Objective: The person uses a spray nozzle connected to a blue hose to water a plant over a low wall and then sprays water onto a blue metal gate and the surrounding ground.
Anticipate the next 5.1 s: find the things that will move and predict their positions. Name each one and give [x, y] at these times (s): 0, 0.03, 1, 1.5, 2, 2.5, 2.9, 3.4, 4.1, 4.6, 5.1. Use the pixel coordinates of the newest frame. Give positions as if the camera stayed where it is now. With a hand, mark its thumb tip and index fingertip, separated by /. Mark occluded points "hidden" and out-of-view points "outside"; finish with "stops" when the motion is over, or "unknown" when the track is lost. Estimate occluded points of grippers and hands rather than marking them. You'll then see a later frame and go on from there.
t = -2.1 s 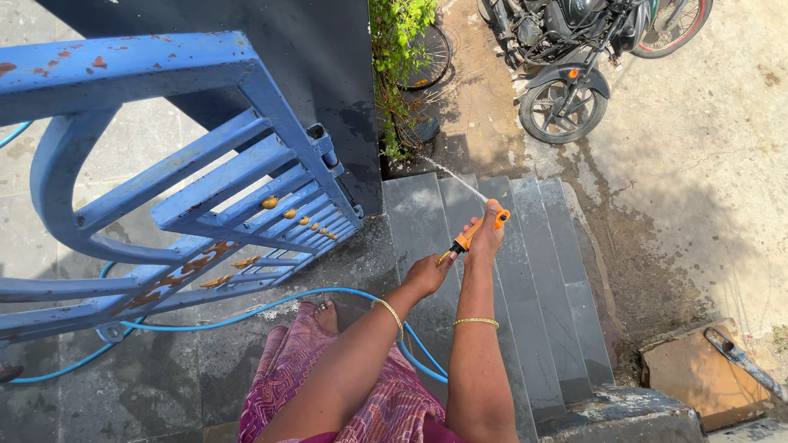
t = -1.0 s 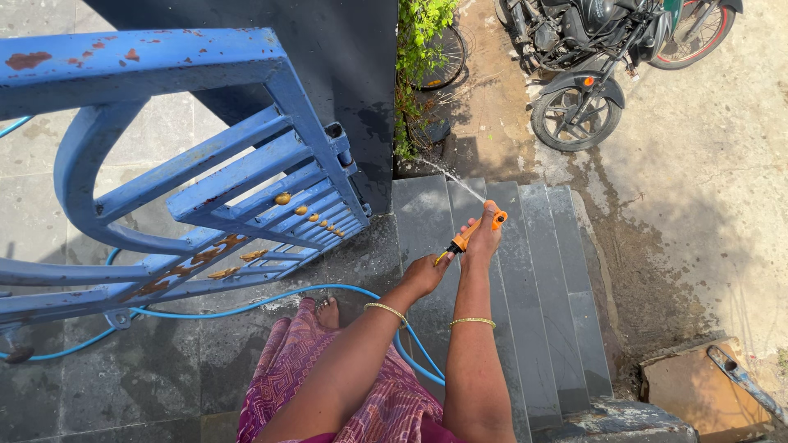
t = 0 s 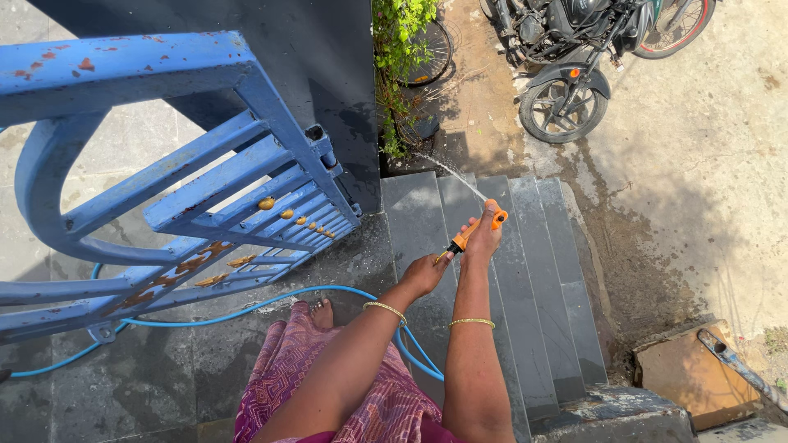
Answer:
right hand: [493, 206]/[486, 209] [493, 206]/[486, 209] [496, 207]/[490, 208] [493, 197]/[486, 201] [490, 196]/[482, 200] [488, 200]/[480, 204] [488, 201]/[481, 206] [490, 204]/[482, 207] [490, 205]/[481, 208] [491, 208]/[483, 211] [480, 216]/[483, 212]

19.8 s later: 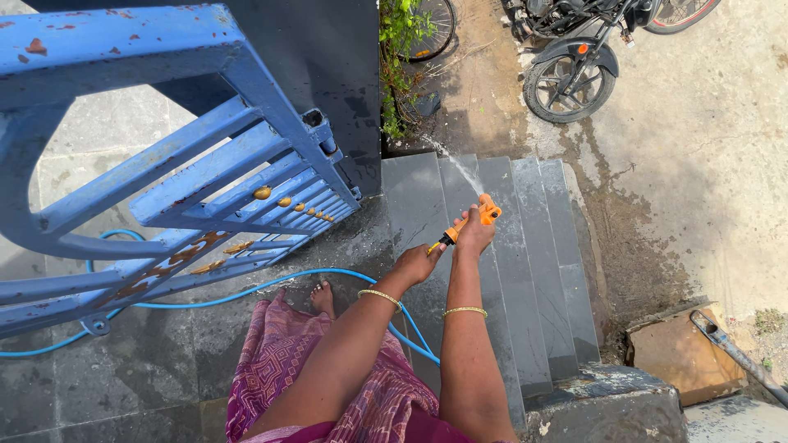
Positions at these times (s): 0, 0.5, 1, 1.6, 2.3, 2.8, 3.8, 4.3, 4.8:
orange spray nozzle: [472, 218] [471, 218] [469, 218] [469, 218] [468, 219] [470, 219] [471, 215] [467, 198] [445, 180]
blue garden hose: [320, 271] [320, 270] [320, 271] [319, 269] [319, 269] [318, 268] [318, 275] [308, 283] [274, 285]
left hand: [444, 245]/[430, 261] [443, 245]/[429, 261] [443, 245]/[428, 259] [441, 245]/[428, 261] [441, 245]/[427, 260] [442, 245]/[428, 260] [440, 245]/[426, 254] [433, 240]/[422, 240] [406, 224]/[396, 225]
right hand: [474, 208]/[479, 201] [473, 207]/[478, 202] [472, 207]/[477, 202] [471, 207]/[476, 202] [470, 208]/[475, 202] [472, 209]/[476, 204] [473, 204]/[478, 197] [475, 191]/[474, 173] [462, 164]/[453, 153]

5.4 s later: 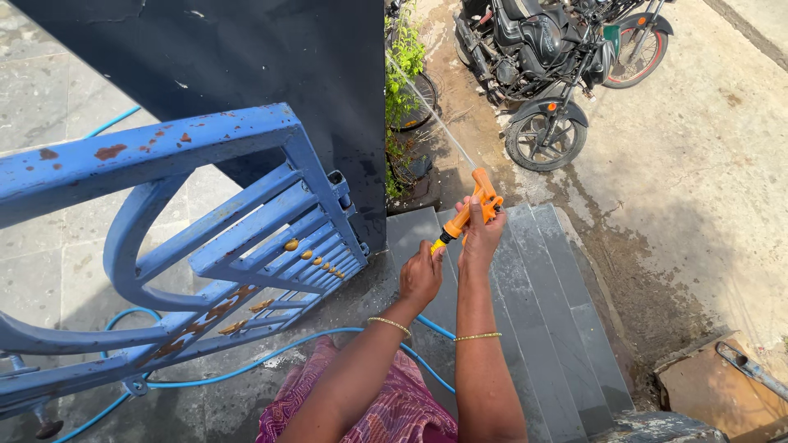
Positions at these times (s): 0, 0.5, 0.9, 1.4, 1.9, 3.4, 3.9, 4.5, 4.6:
orange spray nozzle: [472, 207] [457, 185] [462, 170] [476, 158] [474, 153] [484, 134] [478, 136] [474, 172] [475, 181]
blue garden hose: [326, 332] [290, 330] [322, 309] [325, 300] [323, 292] [314, 291] [315, 294] [336, 296] [339, 296]
left hand: [442, 249]/[431, 252] [429, 228]/[419, 232] [433, 216]/[423, 219] [443, 197]/[434, 202] [440, 192]/[432, 200] [443, 171]/[432, 175] [439, 175]/[429, 183] [443, 210]/[436, 223] [444, 218]/[440, 231]
right hand: [477, 199]/[486, 200] [484, 184]/[454, 186] [491, 169]/[461, 173] [507, 157]/[474, 158] [501, 155]/[471, 155] [497, 140]/[481, 135] [490, 142]/[473, 139] [485, 168]/[472, 189] [485, 173]/[473, 193]

